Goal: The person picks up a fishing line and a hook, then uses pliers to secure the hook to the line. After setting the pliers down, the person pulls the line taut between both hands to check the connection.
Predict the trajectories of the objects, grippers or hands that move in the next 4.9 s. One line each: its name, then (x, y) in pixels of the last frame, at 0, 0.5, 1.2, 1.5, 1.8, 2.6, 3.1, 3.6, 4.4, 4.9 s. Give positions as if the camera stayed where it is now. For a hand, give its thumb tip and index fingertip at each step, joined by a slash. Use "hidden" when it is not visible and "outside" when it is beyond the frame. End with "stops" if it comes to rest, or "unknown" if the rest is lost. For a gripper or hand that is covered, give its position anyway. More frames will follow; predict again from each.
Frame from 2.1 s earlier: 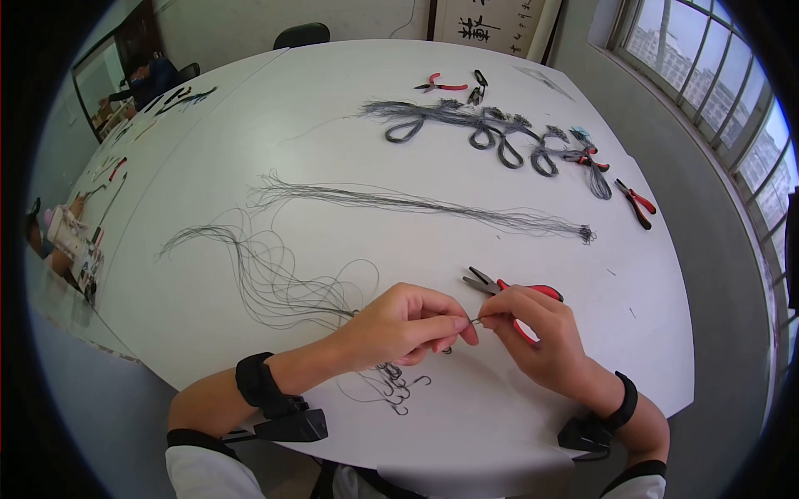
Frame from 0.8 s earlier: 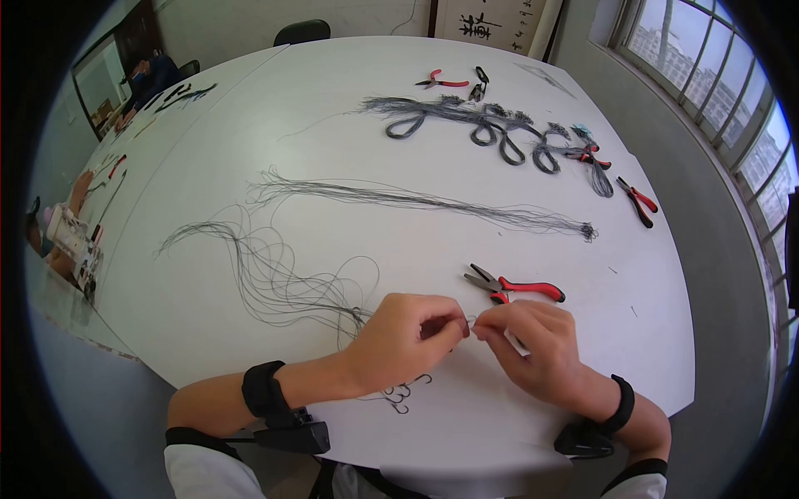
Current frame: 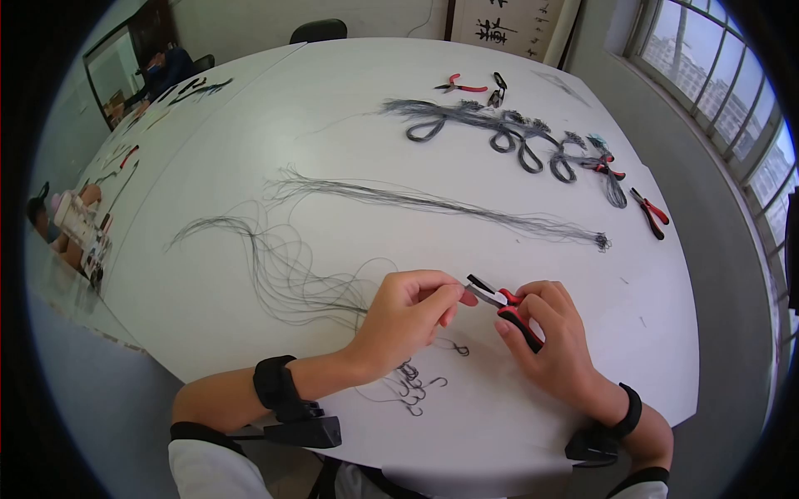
thin fishing line with hook: (467, 287) (472, 286) (472, 290) (473, 290) (476, 291) (479, 290) (479, 289) (499, 322) (495, 260) (483, 208)
left hand: (457, 288)/(473, 304) (461, 294)/(474, 310) (462, 299)/(473, 311) (465, 296)/(473, 310) (465, 296)/(468, 316) (463, 290)/(464, 313) (467, 289)/(470, 313) (484, 319)/(489, 338) (431, 240)/(452, 253) (371, 177)/(384, 197)
right hand: (501, 328)/(525, 325) (505, 325)/(520, 317) (500, 327)/(517, 329) (503, 324)/(519, 331) (505, 323)/(523, 329) (509, 322)/(520, 327) (519, 316)/(532, 305) (510, 332)/(518, 313) (551, 288)/(549, 286) (594, 244)/(589, 243)

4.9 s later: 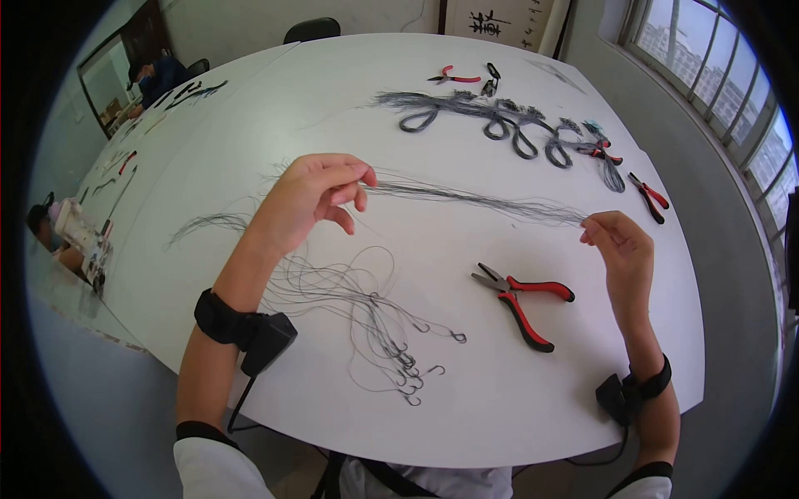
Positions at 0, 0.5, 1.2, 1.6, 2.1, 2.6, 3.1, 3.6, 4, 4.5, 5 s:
thin fishing line with hook: (474, 191) (459, 167) (454, 179) (447, 191) (451, 194) hidden hidden hidden hidden hidden hidden
thin fishing line with hook: (458, 337) (458, 337) (458, 337) (458, 337) (458, 337) (458, 337) (461, 338) (458, 336) (466, 338) (472, 321) (480, 319)
left hand: (361, 164)/(375, 184) (302, 144)/(305, 159) (281, 153)/(278, 161) (275, 166)/(277, 169) (299, 163)/(299, 153) (438, 328)/(441, 314) (446, 333)/(444, 330) (443, 328)/(448, 322) (449, 338)/(454, 328) (452, 329)/(455, 323) (465, 321)/(465, 317)
right hand: (591, 225)/(585, 225) (614, 208)/(609, 208) (624, 209)/(621, 209) (606, 217)/(605, 219) (605, 221)/(606, 221) (594, 214)/(593, 213) (549, 252)/(546, 251) (475, 346)/(474, 337) (483, 341)/(481, 334) (485, 332)/(482, 316) (490, 326)/(489, 316)

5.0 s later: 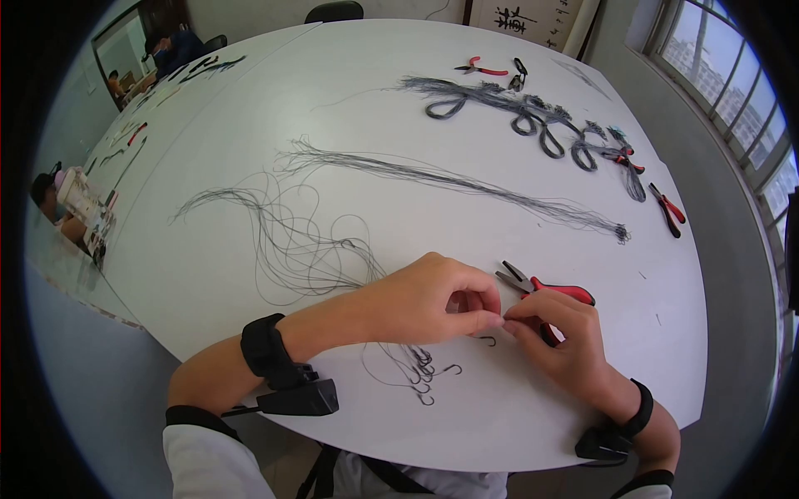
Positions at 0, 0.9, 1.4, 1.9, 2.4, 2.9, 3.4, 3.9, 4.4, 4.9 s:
thin fishing line with hook: (503, 319) (521, 308) (507, 317) (526, 306) (501, 320) (506, 323) (501, 326) (507, 321) (511, 318) (506, 329)
left hand: (489, 321)/(488, 316) (506, 280)/(515, 312) (506, 288)/(514, 307) (508, 306)/(509, 341) (507, 271)/(526, 299) (498, 324)/(499, 339) (497, 331)/(496, 350) (501, 325)/(502, 346) (507, 319)/(509, 344) (499, 331)/(501, 344)
right hand: (512, 328)/(513, 317) (527, 315)/(529, 310) (523, 329)/(524, 324) (545, 307)/(546, 305) (518, 337)/(515, 330) (523, 336)/(519, 331) (525, 338)/(516, 325) (521, 326)/(525, 313) (530, 321)/(532, 315) (521, 341)/(520, 335)

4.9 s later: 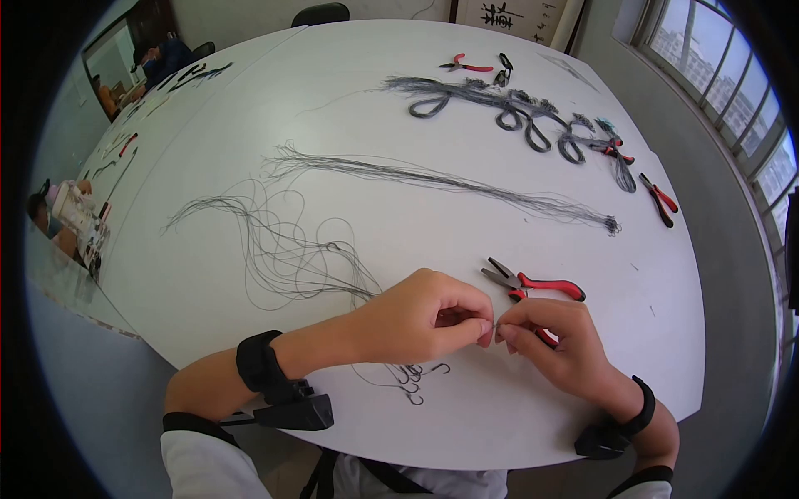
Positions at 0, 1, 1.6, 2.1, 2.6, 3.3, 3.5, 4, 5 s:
thin fishing line with hook: (496, 326) (501, 325) (503, 325) (503, 321) (503, 321) (509, 284) (515, 271) (502, 284) (514, 316)
left hand: (483, 329)/(486, 341) (488, 330)/(488, 346) (490, 327)/(493, 345) (492, 327)/(497, 345) (492, 319)/(492, 340) (495, 286)/(509, 316) (495, 282)/(515, 306) (486, 280)/(512, 304) (501, 318)/(508, 339)
right hand: (508, 338)/(506, 332) (510, 336)/(506, 331) (516, 326)/(515, 322) (521, 321)/(515, 317) (518, 328)/(515, 321) (502, 333)/(479, 309) (474, 362)/(446, 348) (478, 371)/(465, 366) (523, 322)/(523, 318)

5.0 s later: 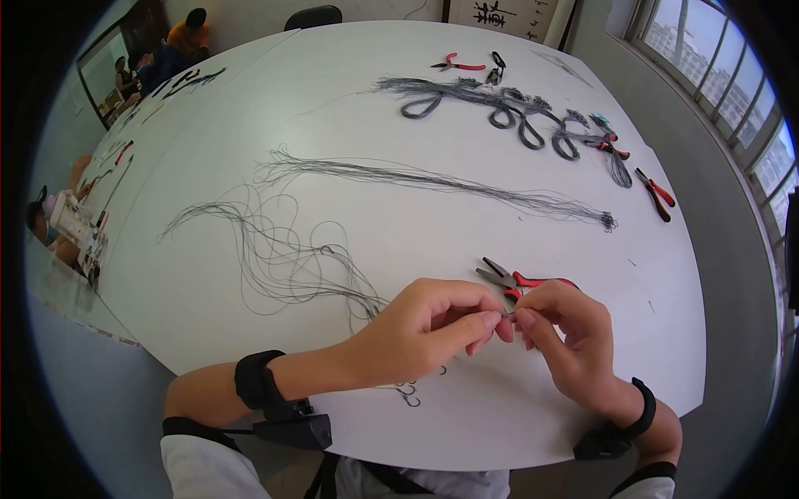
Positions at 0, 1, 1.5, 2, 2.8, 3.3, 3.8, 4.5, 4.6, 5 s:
red and black flat-nose pliers: (516, 283) (516, 283) (516, 283) (516, 283) (516, 283) (516, 283) (527, 268) (517, 290) stops
thin fishing line with hook: (508, 316) (502, 320) (500, 298) (504, 311) (504, 306) (477, 279) (464, 259) (472, 277) stops
left hand: (495, 319)/(502, 339) (487, 324)/(490, 338) (487, 301)/(500, 325) (492, 315)/(504, 334) (487, 318)/(495, 326) (472, 283)/(483, 305) (450, 262)/(461, 279) (465, 279)/(479, 299) (467, 280)/(481, 300) unknown
right hand: (518, 322)/(518, 318) (515, 328)/(512, 325) (530, 303)/(527, 296) (516, 311)/(509, 309) (514, 309)/(515, 307) (515, 318)/(533, 298) (533, 303)/(542, 297) (507, 318)/(525, 304) stops

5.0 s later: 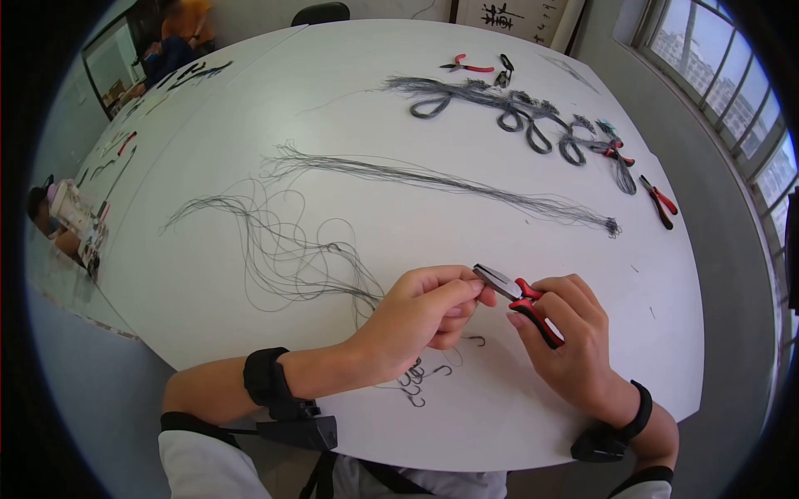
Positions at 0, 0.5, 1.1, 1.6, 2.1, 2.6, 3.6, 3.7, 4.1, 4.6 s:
thin fishing line with hook: (483, 279) (490, 279) (495, 278) (497, 275) (495, 282) (515, 309) (520, 190) (516, 172) (496, 164) (468, 180)
right hand: (513, 318)/(534, 312) (519, 314)/(538, 315) (526, 309)/(539, 312) (526, 309)/(531, 331) (529, 300)/(549, 297) (541, 303)/(529, 307) (622, 222)/(621, 223) (629, 213)/(628, 214) (641, 207)/(638, 206) (628, 217)/(627, 218)

